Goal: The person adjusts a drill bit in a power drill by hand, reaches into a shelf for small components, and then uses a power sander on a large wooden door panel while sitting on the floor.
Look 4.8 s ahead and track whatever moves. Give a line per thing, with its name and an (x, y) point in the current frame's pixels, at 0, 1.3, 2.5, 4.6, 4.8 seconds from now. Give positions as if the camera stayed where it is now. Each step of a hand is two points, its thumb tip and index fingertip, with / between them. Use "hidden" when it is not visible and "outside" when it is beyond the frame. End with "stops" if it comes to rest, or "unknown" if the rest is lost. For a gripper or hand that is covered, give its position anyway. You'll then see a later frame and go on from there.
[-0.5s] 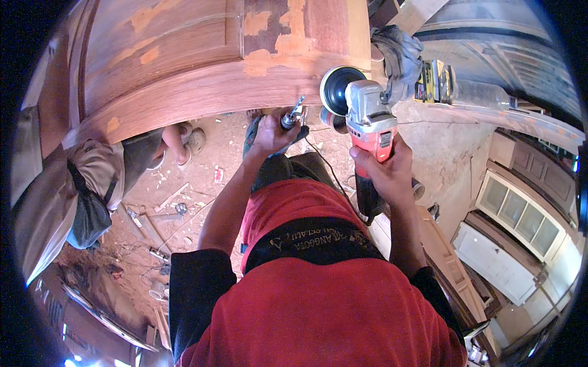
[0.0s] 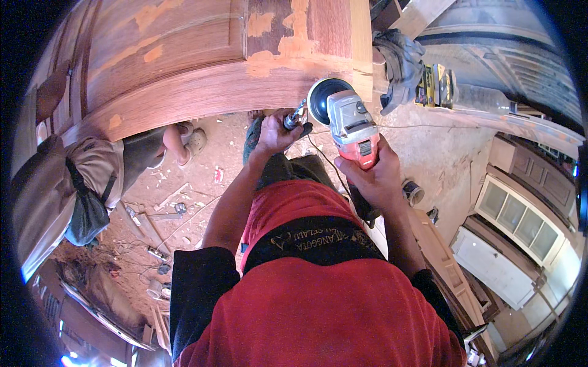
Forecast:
red and black angle grinder with sanding disc: (355, 145) (346, 144) (347, 142) (355, 133) (376, 138)
right hand: (340, 160)/(357, 136) (332, 162)/(354, 133) (332, 160)/(350, 134) (339, 150)/(360, 128) (356, 148)/(375, 128)

